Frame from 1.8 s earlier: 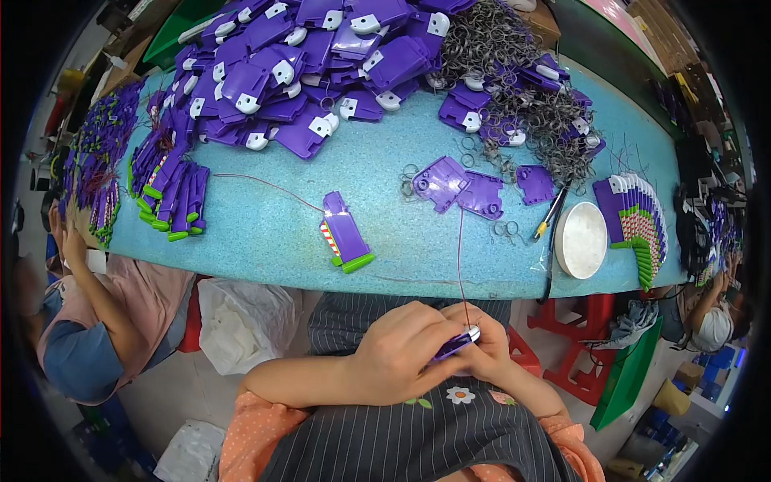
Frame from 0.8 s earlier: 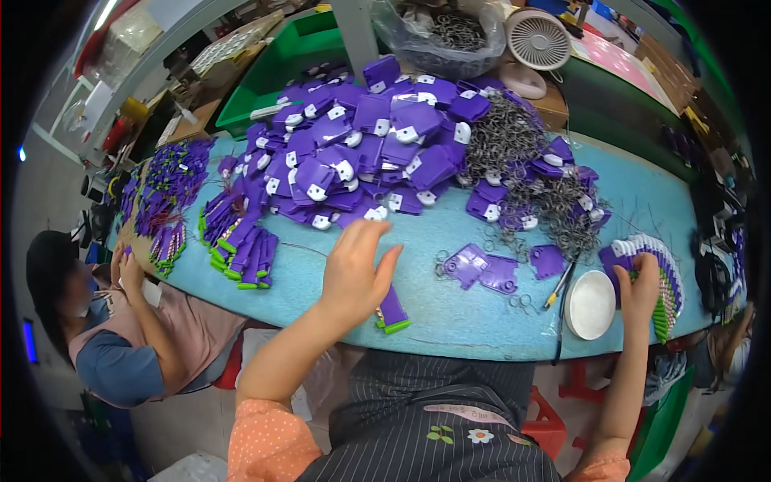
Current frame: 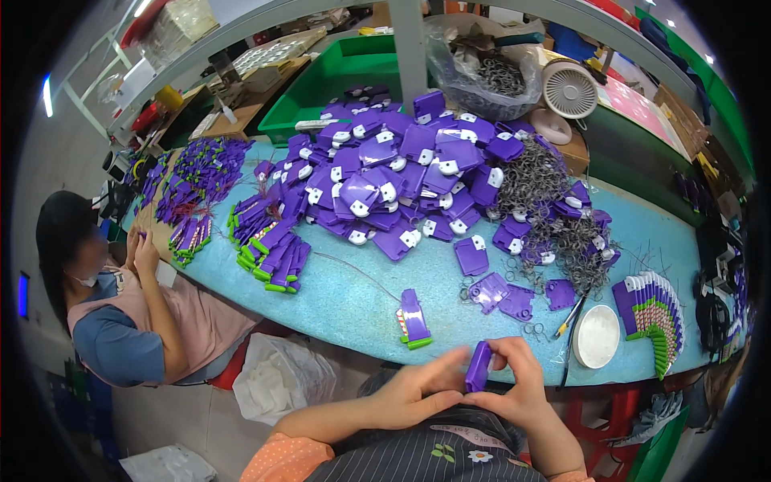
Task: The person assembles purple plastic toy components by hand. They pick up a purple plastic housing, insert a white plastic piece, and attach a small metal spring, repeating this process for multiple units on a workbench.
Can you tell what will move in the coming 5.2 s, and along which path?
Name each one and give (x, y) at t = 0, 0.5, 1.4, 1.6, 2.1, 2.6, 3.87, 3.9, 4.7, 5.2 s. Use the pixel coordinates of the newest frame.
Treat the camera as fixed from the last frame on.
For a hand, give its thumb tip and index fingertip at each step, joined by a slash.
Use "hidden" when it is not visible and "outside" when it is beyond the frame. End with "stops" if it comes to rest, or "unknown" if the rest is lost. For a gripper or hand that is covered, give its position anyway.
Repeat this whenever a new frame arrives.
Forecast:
purple wing blade with green tip and wire: (413, 319) (413, 319) (423, 366) (416, 400) (422, 403) (444, 412) (451, 411) (450, 404) (448, 413) (416, 385)
purple housing base plate: (473, 366) (452, 368) (416, 331) (433, 361) (428, 369) (450, 387) (456, 377) (451, 371) (444, 383) (405, 355)
purple housing cover with white corner: (482, 366) (460, 373) (478, 335) stops
left hand: (455, 396)/(468, 353) (436, 384)/(454, 356) (410, 337)/(428, 325) (427, 371)/(441, 359) (421, 381)/(440, 364) (446, 398)/(462, 380) (454, 398)/(467, 377) (451, 383)/(461, 363) (439, 399)/(450, 375) (401, 368)/(413, 346)
right hand: (466, 398)/(490, 345) (450, 392)/(474, 352) (448, 396)/(440, 379) (501, 333)/(492, 316) (462, 380)/(465, 374) (478, 379)/(483, 378) (498, 355)/(509, 341) (491, 361)/(503, 343) (449, 397)/(446, 369) (483, 302)/(488, 293)

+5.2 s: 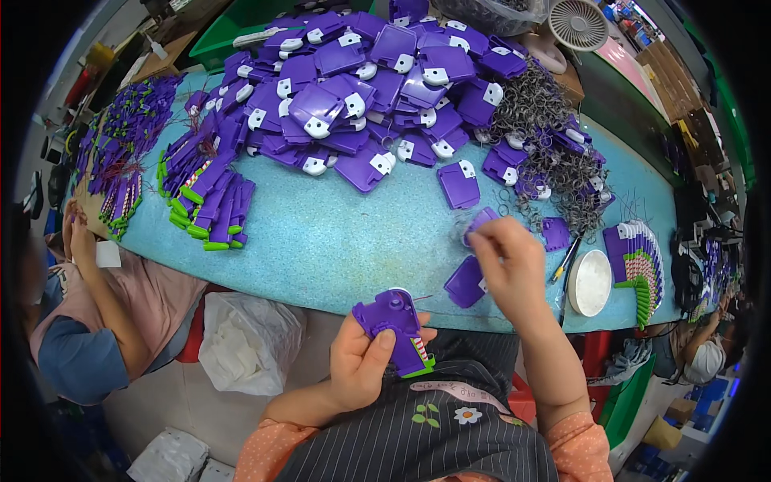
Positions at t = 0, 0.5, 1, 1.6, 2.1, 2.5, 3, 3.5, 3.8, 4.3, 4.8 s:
purple wing blade with green tip and wire: (410, 354) (459, 317) (455, 318) (468, 365) (470, 380) (487, 377) (477, 390) (429, 393) (438, 394) (449, 406) (461, 398)
purple housing base plate: (388, 315) (454, 257) (450, 265) (464, 313) (472, 343) (498, 339) (492, 367) (425, 347) (438, 350) (457, 368) (472, 364)
purple housing cover with white corner: (466, 282) (466, 282) (466, 282) (466, 282) (466, 282) (466, 282) (466, 282) (477, 284) (490, 382) (463, 369) (477, 366)
small metal torsion spring: hidden (491, 282) (493, 278) (511, 338) (606, 298) (522, 340) (512, 364) (435, 334) (450, 339) hidden hidden
left hand: (386, 332)/(397, 302) (447, 268)/(466, 248) (450, 277)/(460, 259) (463, 332)/(474, 306) (469, 363)/(481, 336) (484, 362)/(500, 332) (481, 385)/(496, 364) (422, 367)/(433, 339) (438, 376)/(447, 344) (454, 396)/(466, 359) (466, 381)/(469, 359)
right hand: (474, 241)/(480, 231) (513, 293)/(508, 292) (516, 285)/(518, 283) (522, 340)/(527, 341) (613, 310)/(613, 313) (535, 343)/(535, 338) (529, 365)/(536, 349) (476, 287)/(496, 275) (501, 380)/(509, 369) (477, 368)/(467, 347) (492, 358)/(499, 334)

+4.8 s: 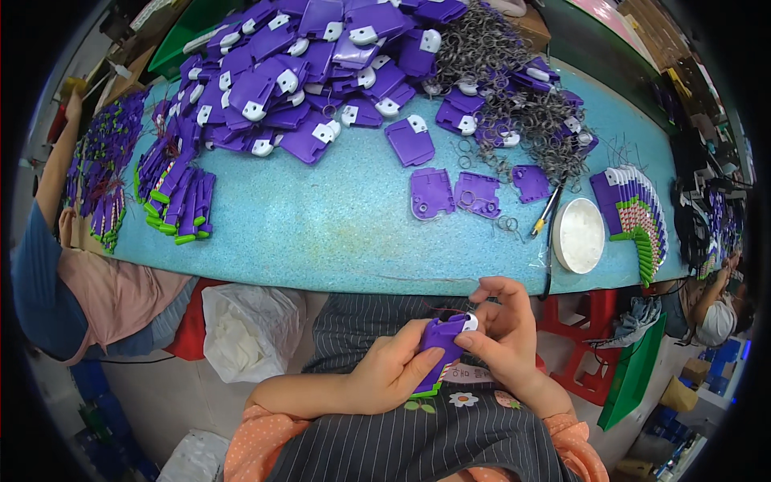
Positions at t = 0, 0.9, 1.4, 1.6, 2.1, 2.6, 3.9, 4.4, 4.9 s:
purple wing blade with green tip and wire: (434, 372) (447, 326) (460, 341) (459, 332) (527, 324) hidden hidden hidden hidden
purple housing base plate: (443, 334) (406, 302) (436, 313) (435, 317) (537, 320) (600, 191) hidden hidden hidden
purple housing cover with white corner: (448, 336) (412, 299) (441, 311) (441, 313) (549, 318) (603, 188) hidden hidden hidden
purple housing base plate: hidden hidden hidden hidden hidden hidden (408, 283) (279, 239) (288, 205)
purple housing cover with white corner: hidden hidden hidden hidden hidden hidden (418, 284) (449, 255) (458, 237)
bunch of purple green-tipped wing blades: (189, 206) (189, 206) (189, 206) (189, 206) (189, 206) (189, 206) (189, 206) (189, 206) (255, 206)
left hand: (438, 353)/(442, 329) (407, 305)/(407, 286) (430, 316)/(432, 299) (440, 323)/(440, 304) (436, 366)/(441, 321) unknown
right hand: (465, 327)/(471, 299) (461, 341)/(469, 325) (459, 331)/(461, 321) (457, 332)/(461, 319) (548, 324)/(556, 313) (605, 173)/(617, 151) (422, 318)/(421, 249) (445, 284)/(469, 221) (393, 297)/(391, 253)

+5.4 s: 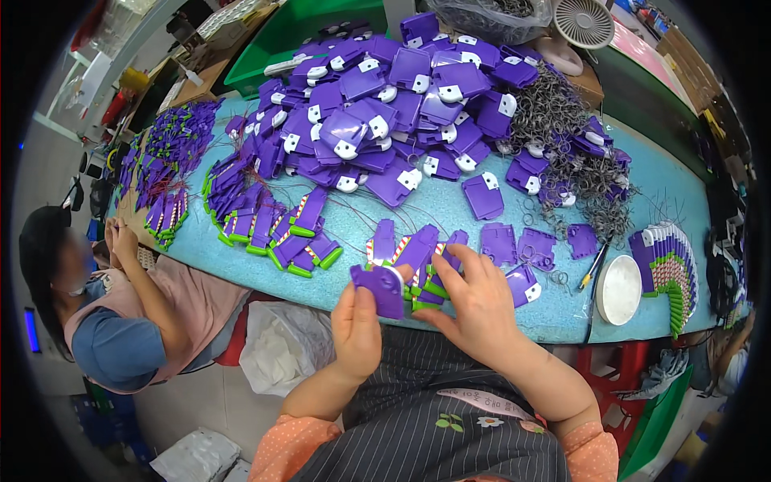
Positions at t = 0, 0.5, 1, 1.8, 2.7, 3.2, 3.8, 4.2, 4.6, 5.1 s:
purple housing base plate: (379, 290) (440, 298) (482, 351) (477, 346) (494, 368) (477, 342) (488, 349) (474, 348) (459, 342) (490, 324)
purple wing blade with green tip and wire: (447, 265) (495, 317) (461, 388) (475, 377) (472, 367) (471, 361) (488, 389) (481, 384) (470, 374) (496, 367)
left hand: (362, 291)/(387, 268) (427, 306)/(445, 286) (476, 353)/(489, 349) (473, 364)/(484, 339) (483, 377)/(497, 353) (473, 356)/(478, 333) (482, 368)/(497, 342) (474, 371)/(482, 345) (457, 359)/(473, 336) (490, 342)/(503, 319)
right hand: (431, 310)/(443, 256) (508, 367)/(517, 332) (547, 291)/(534, 267) (509, 348)/(517, 337) (508, 354)/(514, 350) (492, 356)/(495, 330) (494, 358)/(488, 324) (487, 356)/(477, 334) (525, 277)/(539, 266) (537, 346)/(541, 337)

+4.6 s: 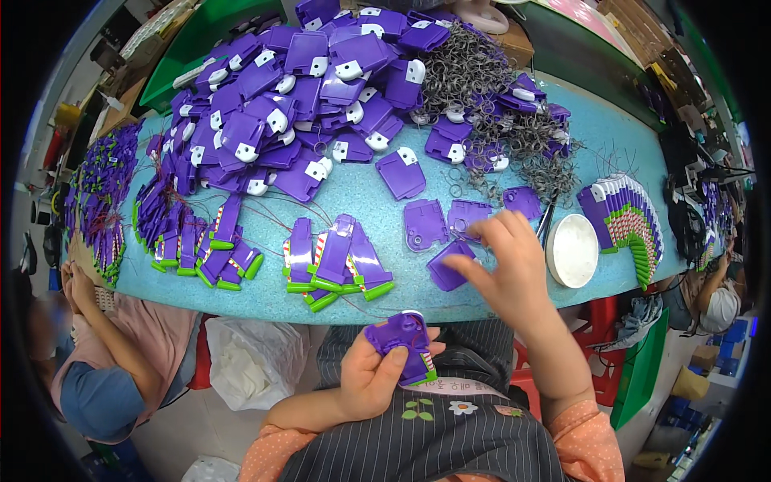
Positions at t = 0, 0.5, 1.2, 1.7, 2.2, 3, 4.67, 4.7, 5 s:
purple housing base plate: (398, 334) (428, 310) (457, 334) (478, 333) (470, 388) (443, 365) (431, 344) (426, 340) (454, 351)
purple housing cover with white corner: (449, 266) (449, 266) (449, 266) (449, 266) (449, 266) (450, 364) (433, 340) (428, 336) (455, 348)
purple wing blade with green tip and wire: (416, 365) (444, 354) (456, 370) (472, 372) (464, 400) (439, 403) (454, 359) (453, 356) (471, 355)
small metal torsion spring: hidden (477, 325) (580, 274) (498, 331) (489, 385) hidden hidden hidden hidden
left hand: (398, 352)/(413, 325) (430, 329)/(443, 301) (455, 353)/(468, 326) (471, 356)/(486, 322) (455, 403)/(472, 387) (445, 393)/(456, 354) (433, 349)/(435, 336) (431, 347)/(434, 334) (455, 362)/(453, 340)
right hand: (461, 254)/(474, 239) (485, 326)/(489, 316) (589, 282)/(589, 287) (511, 338)/(509, 334) (500, 377)/(501, 366) (463, 362)/(454, 341) (458, 375)/(461, 361) (459, 372)/(462, 359) (463, 365)/(467, 348)

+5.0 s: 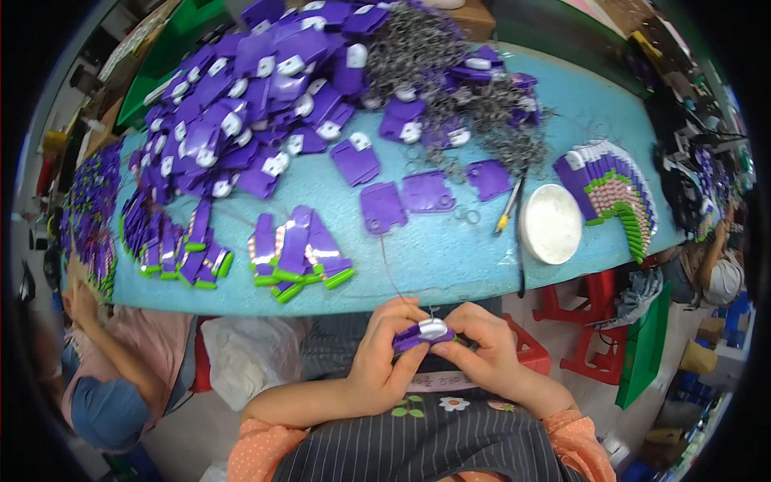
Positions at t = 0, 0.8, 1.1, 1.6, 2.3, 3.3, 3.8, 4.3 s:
purple housing base plate: (422, 337) (561, 170) (563, 168) hidden hidden hidden hidden hidden
purple housing cover with white corner: (423, 334) (562, 168) (563, 166) hidden hidden hidden hidden hidden
purple wing blade with green tip and wire: (441, 341) (576, 190) (579, 190) hidden hidden hidden hidden hidden
fanned stack of assembled toy wings: (612, 190) (612, 190) (612, 190) (595, 183) (612, 175) (623, 174) stops
purple housing with white corner: (355, 159) (355, 159) (355, 159) (355, 159) (355, 159) (342, 164) (345, 167) (369, 310)
left hand: (424, 349)/(419, 325) (342, 175)/(322, 149) (334, 174)/(316, 159) (462, 190)/(491, 151) (571, 167)/(597, 158) (310, 233)/(302, 202) (335, 212)/(321, 180) (368, 333)/(368, 275)
right hand: (433, 352)/(436, 333) (570, 174)/(579, 171) (568, 173)/(578, 169) (652, 233)/(652, 238) (646, 196)/(653, 192) (367, 171)/(339, 151) (365, 178)/(355, 158) (385, 339)/(377, 273)

